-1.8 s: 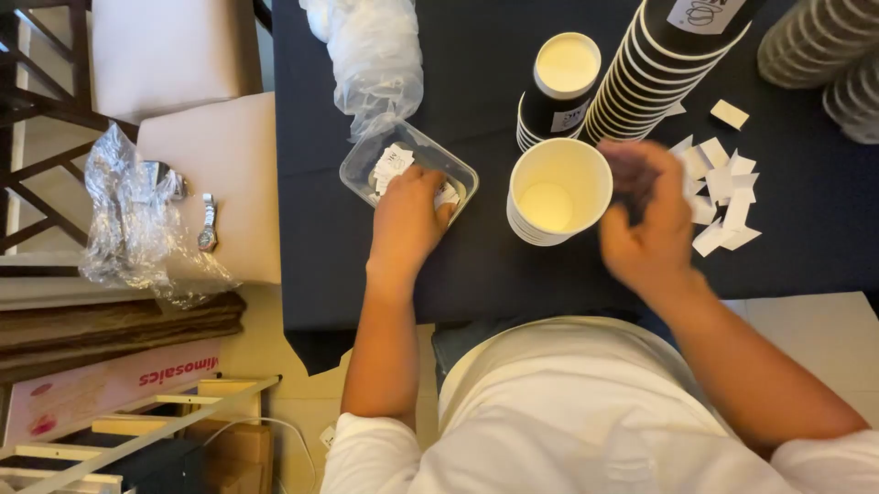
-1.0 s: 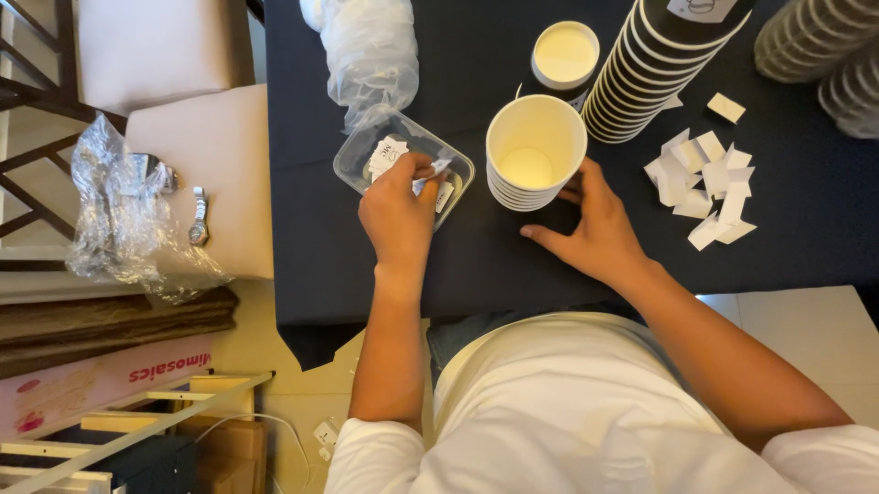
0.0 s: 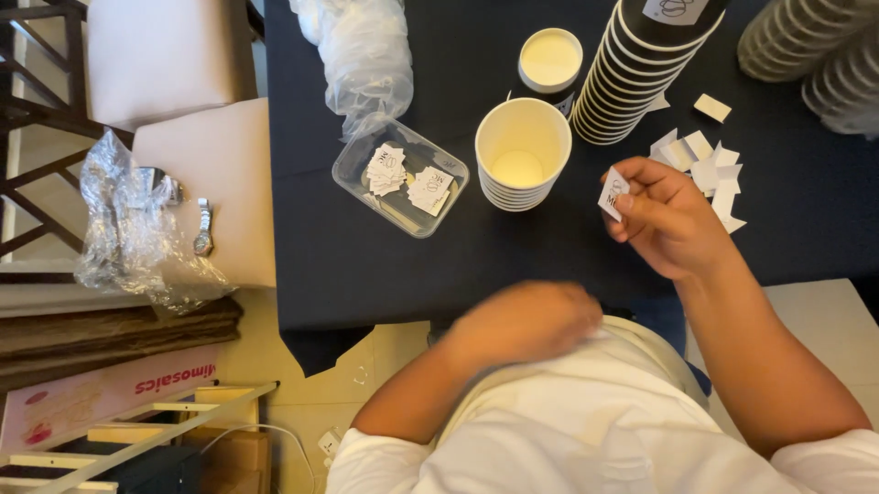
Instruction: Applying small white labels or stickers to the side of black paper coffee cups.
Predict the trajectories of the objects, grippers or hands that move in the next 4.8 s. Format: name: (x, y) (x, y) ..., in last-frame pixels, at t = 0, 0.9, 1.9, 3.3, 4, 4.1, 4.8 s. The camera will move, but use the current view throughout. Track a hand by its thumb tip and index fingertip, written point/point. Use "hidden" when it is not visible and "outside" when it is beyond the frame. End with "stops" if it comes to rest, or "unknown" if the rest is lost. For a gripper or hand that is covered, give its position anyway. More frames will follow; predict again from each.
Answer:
white MC logo sticker: (614, 193) (595, 191) (616, 218) (631, 198) (637, 204) stops
left hand: (591, 335)/(584, 332) (608, 356)/(597, 359) (595, 238)/(597, 233) (615, 233)/(618, 222) (614, 243)/(621, 231) stops
right hand: (617, 201)/(609, 179) (597, 197)/(590, 179) (616, 216)/(640, 196) (632, 218)/(695, 195) (640, 225)/(708, 204) stops

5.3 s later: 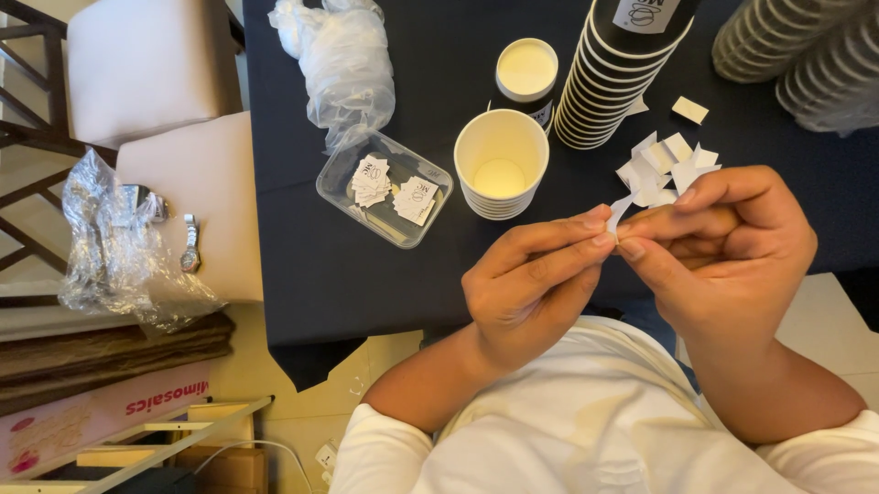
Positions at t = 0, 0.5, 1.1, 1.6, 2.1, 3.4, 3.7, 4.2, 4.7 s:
white MC logo sticker: (618, 214) (620, 215) (616, 213) (617, 217) (653, 197) (589, 59) (591, 78) (597, 80) (604, 42)
left hand: (601, 254)/(603, 244) (603, 253)/(606, 243) (602, 259)/(607, 249) (608, 249)/(601, 246) (643, 242)/(639, 225) (568, 66)/(568, 75) (566, 65)/(569, 73) (559, 55)/(555, 70) (552, 45)/(544, 46)
right hand: (623, 235)/(688, 209) (627, 235)/(690, 208) (630, 232)/(704, 200) (621, 239)/(688, 205) (659, 235)/(732, 184) (576, 131)/(648, 14) (611, 129)/(669, 23) (614, 120)/(652, 40) (601, 76)/outside

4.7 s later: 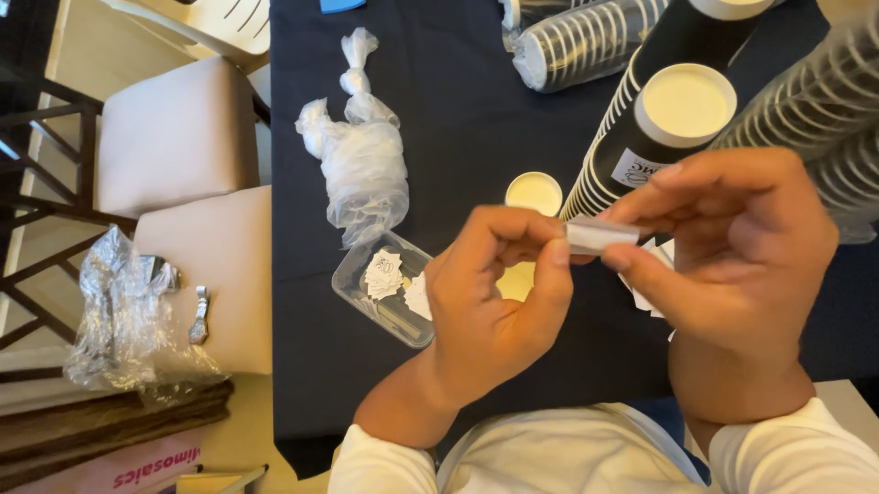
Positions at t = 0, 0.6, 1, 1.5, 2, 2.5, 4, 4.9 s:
short stack of black paper cups: (516, 281) (516, 281) (516, 281) (516, 281) (516, 281) (516, 281) (516, 281) (539, 307)
white MC logo sticker: (600, 235) (592, 220) (588, 212) (589, 193) (587, 188) (583, 199) (594, 292) (621, 349)
left hand: (557, 245)/(549, 239) (590, 235)/(581, 212) (570, 222)/(570, 199) (568, 216)/(563, 192) (569, 218)/(570, 199) (577, 227)/(568, 202) (528, 345)/(436, 242) (534, 340)/(522, 259)
right hand: (599, 250)/(676, 181) (598, 214)/(659, 160) (583, 223)/(644, 161) (595, 204)/(645, 144) (598, 203)/(646, 142) (589, 206)/(651, 142) (597, 300)/(593, 297) (613, 359)/(614, 354)

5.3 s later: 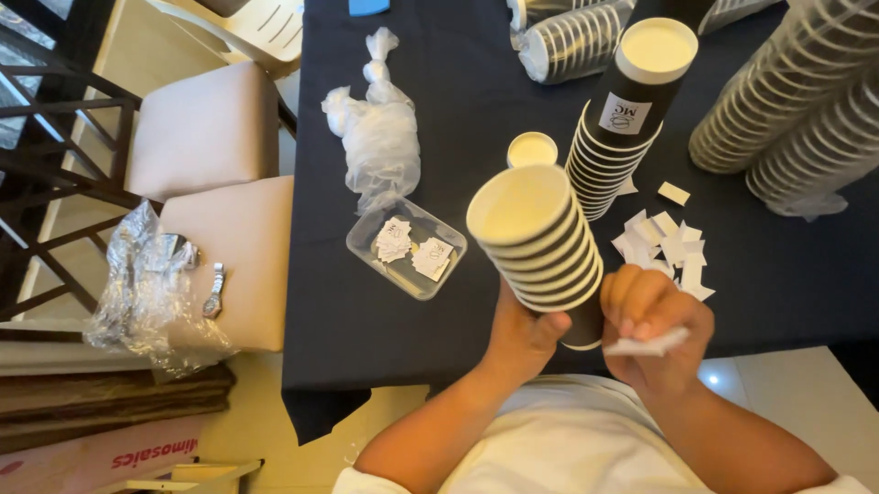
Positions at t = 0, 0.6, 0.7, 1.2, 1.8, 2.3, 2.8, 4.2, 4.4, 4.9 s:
short stack of black paper cups: (541, 250) (562, 216) (560, 213) (549, 178) (596, 108) (577, 103) (584, 101) (580, 126) (533, 111) (411, 107)
single black paper cup: (582, 324) (570, 283) (567, 277) (554, 257) (592, 194) (575, 185) (581, 184) (580, 236) (595, 216) (566, 130)
white MC logo sticker: (646, 343) (583, 363) (578, 353) (580, 264) (629, 207) (609, 194) (608, 197) (597, 238) (589, 225) hidden
left hand: (570, 323)/(529, 232) (533, 319)/(551, 223) (551, 289)/(558, 230) (526, 228)/(547, 198) (578, 160)/(595, 145) (576, 159)/(576, 128) (590, 162)/(597, 134) (607, 215)/(574, 109) (599, 192)/(549, 104) (468, 165)/(401, 90)
right hand: (638, 358)/(639, 342) (593, 365)/(588, 339) (596, 347)/(584, 321) (586, 260)/(590, 232) (634, 200)/(658, 177) (609, 180)/(634, 164) (640, 191)/(647, 156) (632, 196)/(581, 134) (601, 215)/(605, 163) (546, 159)/(586, 78)

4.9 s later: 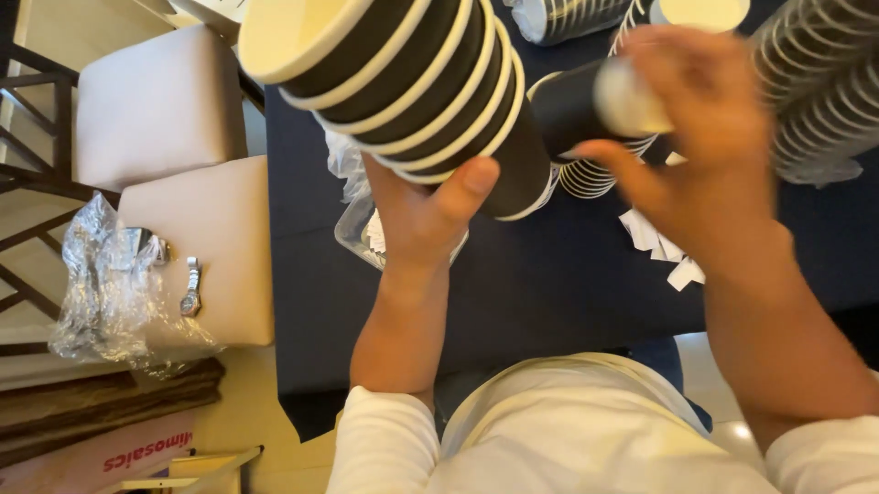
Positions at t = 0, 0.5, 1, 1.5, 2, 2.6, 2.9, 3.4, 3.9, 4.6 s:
short stack of black paper cups: (419, 89) (500, 109) (578, 189) (561, 227) (586, 221) (593, 224) (619, 216) (595, 213) (573, 210) (573, 210)
single black paper cup: (593, 107) (575, 119) (560, 129) (547, 138) stops
white MC logo sticker: hidden hidden hidden hidden hidden (433, 227) (436, 231) (435, 210) (467, 210) (578, 238)
left hand: (488, 157)/(400, 65) (514, 138)/(506, 43) (568, 219)/(518, 120) (454, 239)/(434, 216) (442, 246)/(430, 216) (437, 240)/(431, 216) (445, 240)/(439, 220) (433, 220)/(423, 198) (466, 214)/(465, 205) (582, 240)/(571, 227)
right hand: (571, 142)/(621, 44) (534, 154)/(526, 95) (600, 223)/(558, 151) (555, 266)/(557, 205) (549, 274)/(574, 202) (550, 274)/(570, 204) (545, 272)/(568, 201) (547, 269)/(559, 206) (552, 274)/(559, 210) (599, 245)/(612, 216)

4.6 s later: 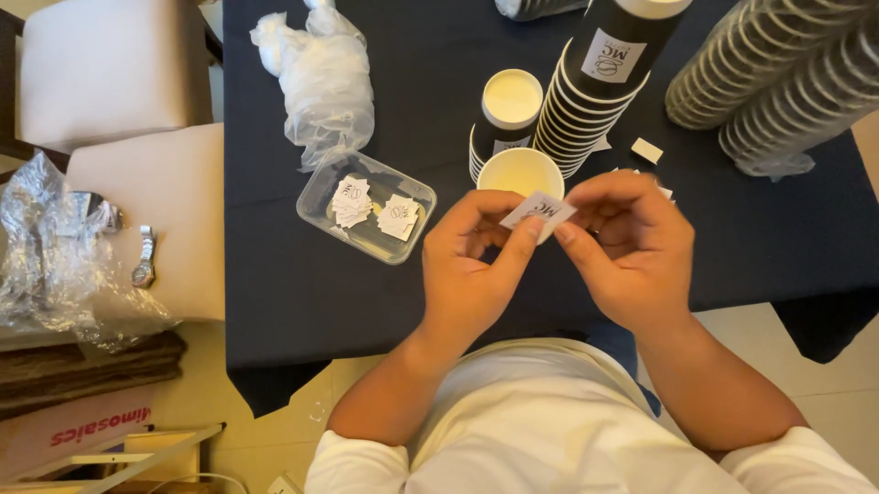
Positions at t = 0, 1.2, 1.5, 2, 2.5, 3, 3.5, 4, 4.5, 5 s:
white MC logo sticker: (538, 215) (570, 189) (568, 185) (566, 186) (565, 186) (565, 185) (569, 190) (569, 191) (573, 190) (579, 191)
left hand: (541, 217)/(531, 204) (555, 223)/(555, 206) (552, 221)/(552, 205) (554, 222)/(553, 204) (554, 224)/(552, 204) (552, 222)/(550, 203) (558, 222)/(563, 207) (559, 219)/(564, 207) (562, 219)/(568, 206) (570, 222)/(576, 206)
right hand: (559, 223)/(574, 195) (562, 216)/(586, 211) (557, 216)/(581, 210) (551, 213)/(579, 211) (550, 213)/(578, 211) (553, 208)/(579, 208) (568, 215)/(596, 214) (572, 215)/(598, 210) (576, 211)/(604, 203) (583, 210)/(614, 203)

